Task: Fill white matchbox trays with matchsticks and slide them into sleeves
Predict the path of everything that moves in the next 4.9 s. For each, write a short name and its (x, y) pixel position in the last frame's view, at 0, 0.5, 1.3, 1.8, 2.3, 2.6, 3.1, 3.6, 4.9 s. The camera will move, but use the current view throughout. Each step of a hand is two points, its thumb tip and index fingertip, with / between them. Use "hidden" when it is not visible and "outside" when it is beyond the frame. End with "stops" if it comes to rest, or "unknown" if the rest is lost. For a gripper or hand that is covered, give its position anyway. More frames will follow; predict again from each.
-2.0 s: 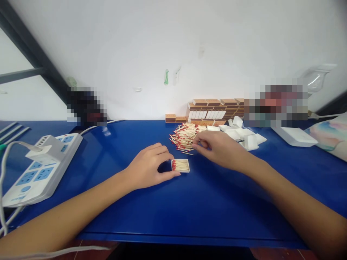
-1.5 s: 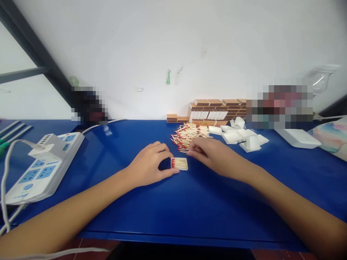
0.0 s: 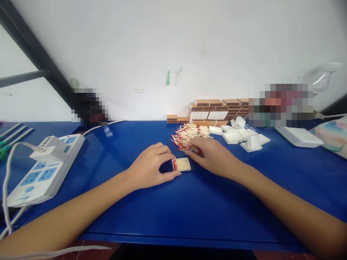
white matchbox tray: (182, 165) (180, 164) (180, 163) (180, 164) (179, 164) (180, 162) (179, 163) (178, 154) (176, 165)
brown matchbox sleeve: (243, 100) (243, 100) (243, 100) (243, 100) (243, 100) (243, 100) (246, 100) hidden (183, 158)
red-tipped matchstick: (183, 151) (180, 160) hidden hidden hidden hidden hidden hidden hidden
left hand: (180, 173)/(178, 163) (179, 173)/(176, 162) (178, 171)/(177, 159) (179, 171)/(177, 162) (179, 172)/(177, 161) (179, 170)/(178, 160) (178, 172)/(176, 161) (178, 163)/(175, 152) (185, 176)/(181, 147)
right hand: (188, 153)/(191, 155) (186, 157)/(188, 161) (192, 148)/(196, 153) (188, 156)/(189, 160) (200, 140)/(201, 143) (250, 114)/(253, 116) (248, 101)/(253, 106) unknown

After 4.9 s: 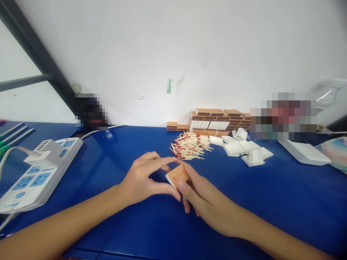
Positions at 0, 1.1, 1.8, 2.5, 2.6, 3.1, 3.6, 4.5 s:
brown matchbox sleeve: (178, 176) (182, 122) stops
white matchbox tray: (216, 141) (216, 141) (216, 141) (192, 156) (182, 174) (176, 179) stops
left hand: (180, 193)/(178, 162) (173, 178)/(172, 154) (172, 185)/(170, 175) (173, 183)/(175, 165) (174, 191)/(176, 162) (175, 194)/(173, 178) (177, 196)/(171, 180) (176, 189)/(171, 178)
right hand: (180, 177)/(173, 162) (185, 126)/(187, 123) (209, 130)/(210, 132) (198, 162)/(198, 166) (187, 179)/(187, 183) (180, 189)/(181, 190) (183, 189)/(172, 188) (183, 187)/(180, 189)

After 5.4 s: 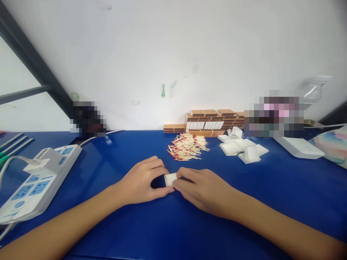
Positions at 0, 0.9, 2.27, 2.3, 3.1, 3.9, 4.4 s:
small bunch of matchsticks: hidden hidden (198, 148) (198, 148) (174, 173) (174, 178) (173, 184)
right hand: (181, 187)/(181, 190) (202, 149)/(204, 150) (203, 150)/(206, 153) (203, 150)/(206, 153) (180, 173)/(181, 175) (182, 177)/(184, 181) (175, 186)/(176, 188)

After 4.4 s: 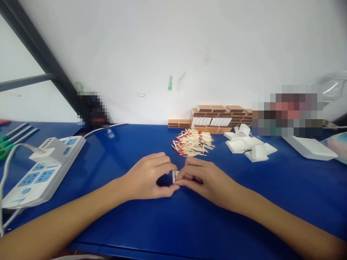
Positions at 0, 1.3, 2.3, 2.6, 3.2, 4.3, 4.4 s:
red-tipped matchstick: hidden hidden (199, 154) (206, 151) (183, 169) hidden hidden
right hand: (180, 180)/(180, 182) (203, 162)/(209, 165) (203, 154)/(207, 158) (212, 151)/(217, 155) (189, 168)/(191, 170) (196, 148)/(198, 149) (198, 146)/(200, 149)

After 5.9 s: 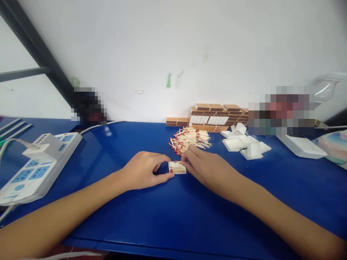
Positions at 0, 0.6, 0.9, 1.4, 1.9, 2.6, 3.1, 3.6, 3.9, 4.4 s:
white matchbox tray: (177, 168) (177, 168) (177, 169) (178, 172) (178, 175) (175, 176) (179, 173) (178, 170) (175, 171) (175, 173)
red-tipped matchstick: hidden hidden hidden hidden (209, 157) (209, 157) (210, 158) (192, 157) (177, 171) hidden
left hand: (171, 175)/(171, 164) (172, 175)/(173, 165) (172, 176)/(172, 165) (172, 179)/(173, 169) (173, 182)/(172, 173) (173, 182)/(172, 173) (172, 180)/(175, 169) (173, 179)/(173, 167) (173, 179)/(172, 168) (174, 180)/(173, 171)
right hand: (184, 161)/(186, 162) (188, 164)/(189, 167) (185, 164)/(186, 168) (184, 167)/(184, 169) (179, 171)/(183, 175) (178, 178)/(186, 182) (207, 158)/(204, 158) (197, 159)/(201, 163) (178, 175)/(181, 178) (177, 177)/(179, 178)

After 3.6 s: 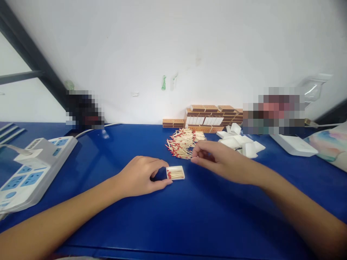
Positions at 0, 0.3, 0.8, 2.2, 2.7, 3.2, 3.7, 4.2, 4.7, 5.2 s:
red-tipped matchstick: (188, 159) (173, 174) hidden hidden hidden hidden hidden hidden hidden hidden
right hand: (193, 160)/(198, 164) (175, 177)/(178, 180) (174, 179)/(176, 181) (177, 175)/(175, 174) (177, 174)/(176, 174) (177, 175)/(176, 174) (177, 174)/(175, 174) (177, 175)/(175, 174) (197, 148)/(203, 153) (199, 154)/(204, 158)

